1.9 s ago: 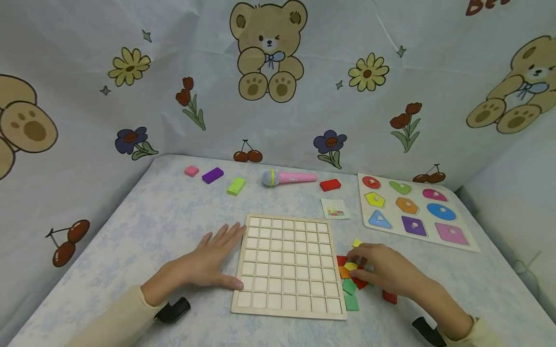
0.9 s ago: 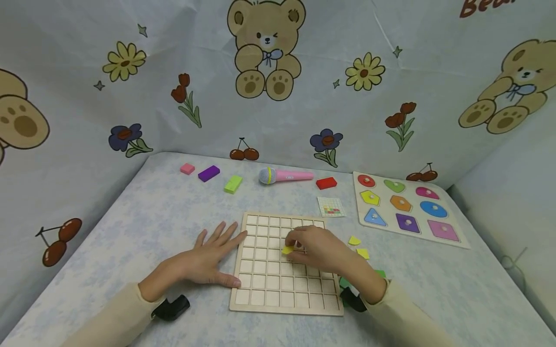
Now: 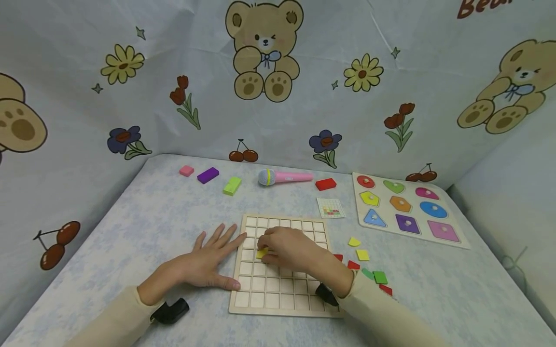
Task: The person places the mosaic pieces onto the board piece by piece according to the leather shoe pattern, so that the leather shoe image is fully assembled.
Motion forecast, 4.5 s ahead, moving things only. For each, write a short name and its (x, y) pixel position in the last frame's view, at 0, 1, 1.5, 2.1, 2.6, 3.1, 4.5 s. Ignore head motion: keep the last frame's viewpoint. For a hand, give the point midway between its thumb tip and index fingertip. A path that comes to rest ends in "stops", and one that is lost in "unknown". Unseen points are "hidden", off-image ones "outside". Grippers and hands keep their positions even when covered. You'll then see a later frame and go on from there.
yellow quarter-circle tile: (354, 242) (354, 242) (354, 242) (352, 238) (325, 237) (297, 246) (286, 259)
right hand: (263, 257) (327, 244) (349, 246) (351, 240) (325, 238) (299, 246) (288, 260)

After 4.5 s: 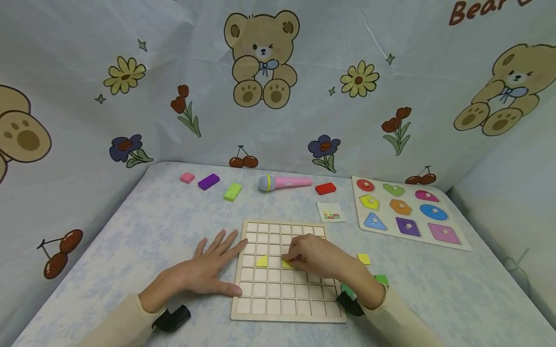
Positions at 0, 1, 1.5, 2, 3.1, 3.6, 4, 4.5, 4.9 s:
yellow square tile: (364, 259) (364, 259) (363, 259) (359, 255) (296, 258) (274, 269) (274, 272) stops
right hand: (288, 264) (356, 258) (366, 264) (361, 261) (297, 263) (276, 274) (275, 277) (277, 278) (281, 277)

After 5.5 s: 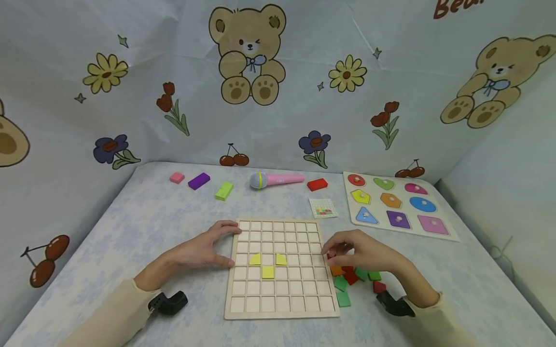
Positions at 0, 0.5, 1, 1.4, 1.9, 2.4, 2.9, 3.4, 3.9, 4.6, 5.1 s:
orange square tile: (336, 271) (336, 271) (336, 268) (335, 260) (282, 263) (256, 270) stops
right hand: (329, 260) (343, 269) (341, 271) (338, 262) (287, 262) (263, 268) (263, 270) (294, 267) (346, 271) (359, 281) (348, 282)

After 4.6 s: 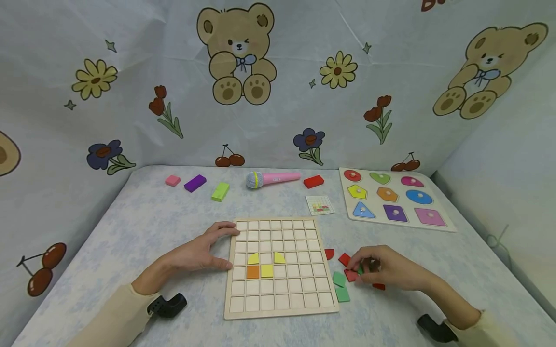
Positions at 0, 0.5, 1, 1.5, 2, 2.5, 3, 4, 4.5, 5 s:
mint green square tile: (339, 279) (339, 279) (339, 279) (319, 264) (266, 275) (256, 284) stops
pinkish-red square tile: (351, 275) (351, 275) (351, 275) (351, 275) (351, 275) (351, 275) (351, 275) (353, 276) (354, 277) (331, 271)
right hand: (356, 276) (346, 278) (342, 281) (325, 269) (271, 281) (260, 289) (259, 291) (334, 272) (358, 279) (333, 275)

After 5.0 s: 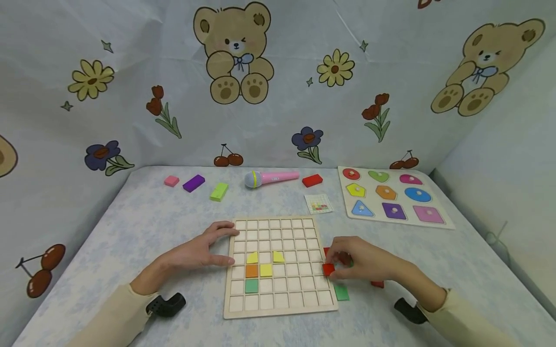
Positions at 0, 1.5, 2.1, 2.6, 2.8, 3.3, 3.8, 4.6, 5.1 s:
pinkish-red square tile: (329, 270) (266, 284) stops
red square tile: (344, 258) (344, 258) (344, 258) (344, 258) (344, 257) (344, 258) (317, 265) (280, 279) (280, 284)
right hand: (332, 274) (268, 290) (305, 275) (348, 262) (349, 260) (348, 260) (323, 264) (286, 276) (287, 280)

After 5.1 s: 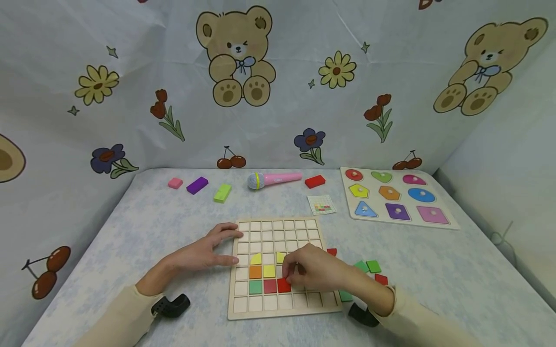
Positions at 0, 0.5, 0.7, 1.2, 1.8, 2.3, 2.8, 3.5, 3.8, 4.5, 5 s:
bright green square tile: (374, 266) (374, 266) (374, 266) (374, 266) (374, 266) (373, 265) (363, 258) (311, 258) (302, 273) (299, 284) (297, 284)
right hand: (290, 281) (291, 284) (295, 282) (339, 264) (372, 266) (376, 270) (367, 256) (316, 258) (305, 271) (302, 283) (329, 267)

